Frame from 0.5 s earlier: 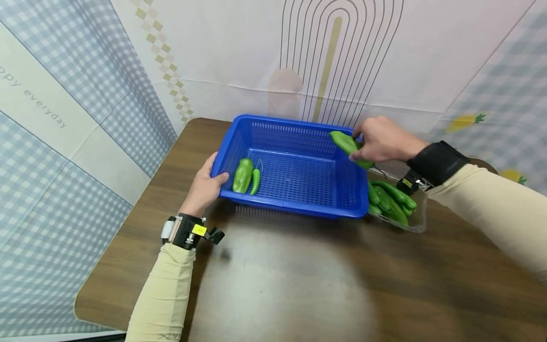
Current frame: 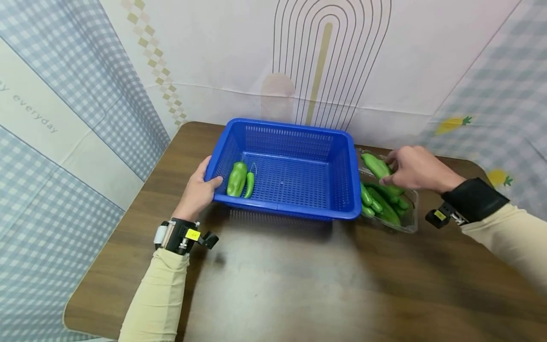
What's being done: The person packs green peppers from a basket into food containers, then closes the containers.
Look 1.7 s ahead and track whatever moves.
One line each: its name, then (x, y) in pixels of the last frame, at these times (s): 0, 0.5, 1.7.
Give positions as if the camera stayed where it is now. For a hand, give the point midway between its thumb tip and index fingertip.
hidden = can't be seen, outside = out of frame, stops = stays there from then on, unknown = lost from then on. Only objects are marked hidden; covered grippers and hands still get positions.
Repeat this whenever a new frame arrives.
long tapered green pepper: (378, 168) (374, 186) (379, 191)
right hand: (382, 175) (377, 192) (377, 185)

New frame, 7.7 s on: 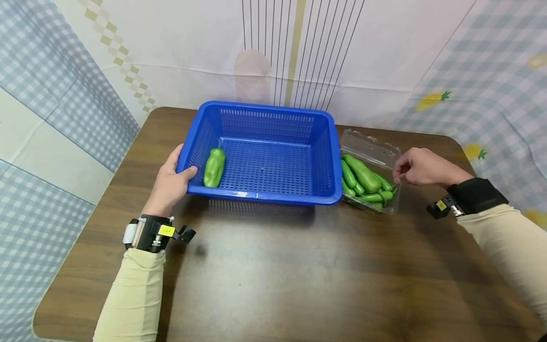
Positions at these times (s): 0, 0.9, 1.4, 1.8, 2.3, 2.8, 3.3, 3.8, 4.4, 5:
thin green chili pepper: (376, 198) (384, 192) (392, 175) (386, 173) (380, 171) (406, 181) (397, 185) (389, 192) (376, 199) (374, 201)
right hand: (401, 179) (403, 177) (410, 151) unknown

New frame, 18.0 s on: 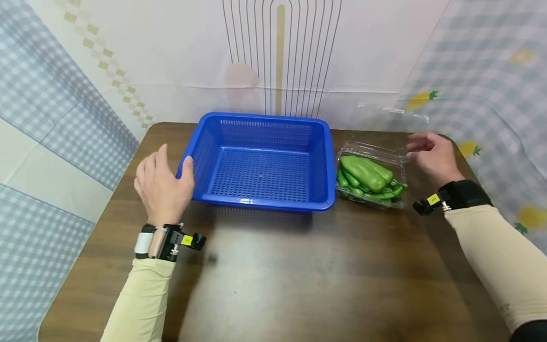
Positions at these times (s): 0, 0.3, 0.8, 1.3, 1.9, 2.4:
clear plastic clamshell container: (373, 174) (373, 174) (383, 181) (384, 188) stops
left hand: (184, 149) (305, 160) (368, 164) (358, 153) (348, 172) (348, 174)
right hand: (409, 147) (411, 156) (419, 169) (422, 188) (412, 197) (419, 203)

